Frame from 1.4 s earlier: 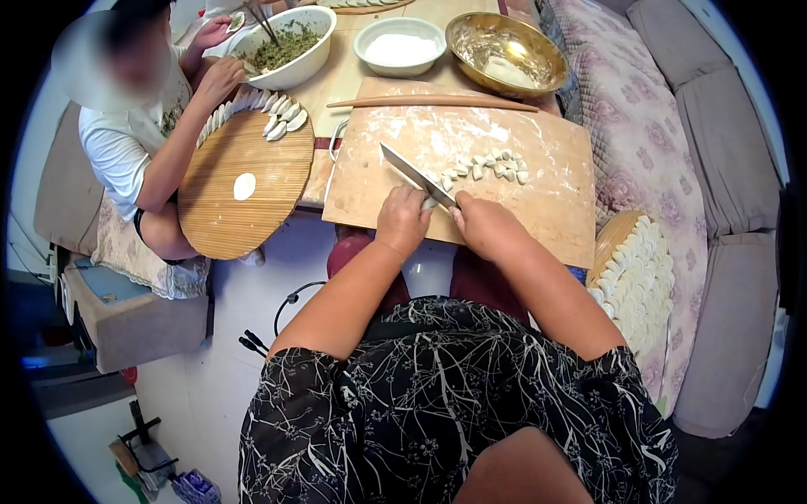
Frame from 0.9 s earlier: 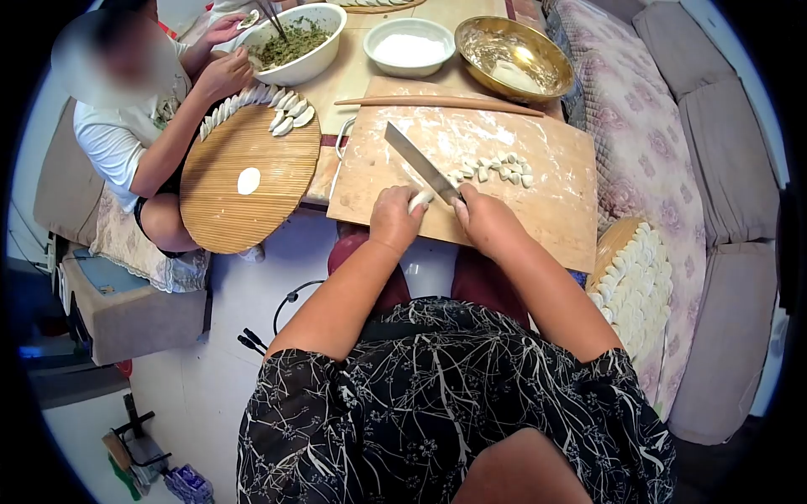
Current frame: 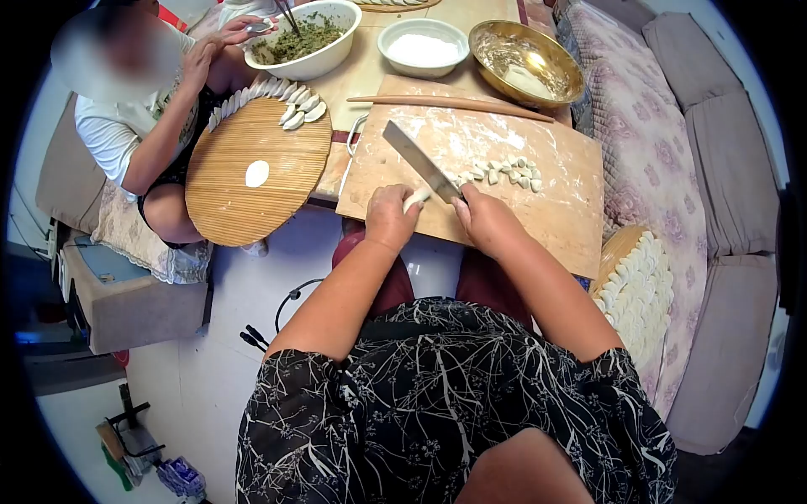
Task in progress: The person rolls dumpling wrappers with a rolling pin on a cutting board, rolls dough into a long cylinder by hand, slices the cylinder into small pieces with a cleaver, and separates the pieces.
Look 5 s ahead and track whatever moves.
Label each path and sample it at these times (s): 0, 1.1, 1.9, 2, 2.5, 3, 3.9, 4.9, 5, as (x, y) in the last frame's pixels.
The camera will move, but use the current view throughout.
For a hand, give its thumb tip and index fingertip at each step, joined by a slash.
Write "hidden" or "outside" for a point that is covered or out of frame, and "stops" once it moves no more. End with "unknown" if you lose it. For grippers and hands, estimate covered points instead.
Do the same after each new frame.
black-handled steel cleaver: (430, 170) (409, 177) (401, 169) (397, 176) (387, 175) (384, 180) (370, 171) (581, 179) (580, 177)
dough cylinder: (415, 199) (401, 201) (393, 198) (392, 198) (390, 200) (382, 197) (384, 197) hidden hidden
left hand: (419, 202)/(410, 192) (407, 200)/(399, 192) (396, 200)/(389, 190) (396, 197)/(387, 189) (394, 201)/(387, 190) (388, 197)/(381, 190) (387, 196)/(379, 192) (411, 188)/(392, 161) (433, 205)/(403, 154)
right hand: (455, 199)/(463, 195) (437, 205)/(446, 201) (428, 198)/(438, 195) (426, 203)/(436, 199) (409, 193)/(418, 191) (412, 204)/(422, 200) (398, 199)/(403, 191) (578, 204)/(583, 188) (574, 204)/(583, 186)

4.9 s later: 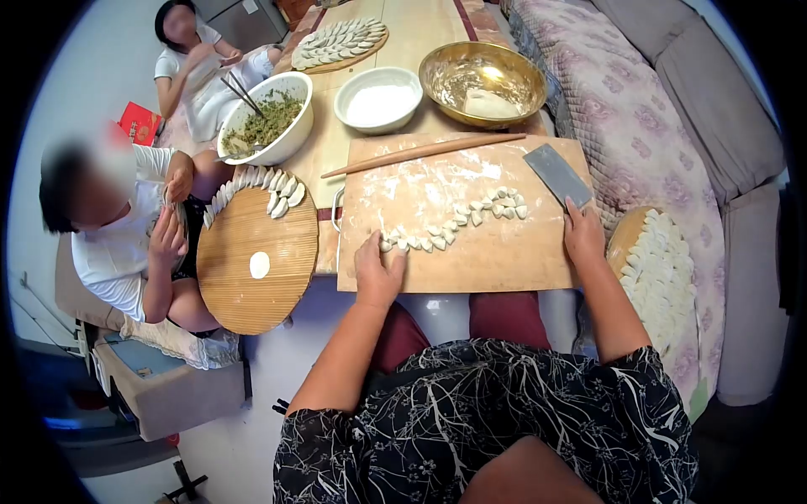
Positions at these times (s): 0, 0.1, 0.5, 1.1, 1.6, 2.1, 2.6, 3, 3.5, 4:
bunch of small dough pieces: (459, 222) (459, 222) (454, 214) (431, 202) (431, 202) (431, 202) (431, 202) (428, 215) (419, 209) (429, 215)
left hand: (399, 251)/(376, 229) (423, 262)/(382, 222) (431, 235)/(406, 196) (415, 203)/(390, 172) (413, 203)/(390, 173) (406, 200)/(384, 171) (363, 187)/(361, 173) (414, 190)/(396, 166) (416, 220)/(402, 189) (436, 230)/(424, 192)
right hand: (568, 215)/(569, 197) (564, 216)/(569, 195) (479, 209)/(491, 174) (412, 136)/(409, 114) (392, 120)/(399, 107) (387, 102)/(390, 100) (397, 180)/(391, 182) (430, 233)/(421, 201) (431, 226)/(421, 199) (436, 212)/(431, 184)

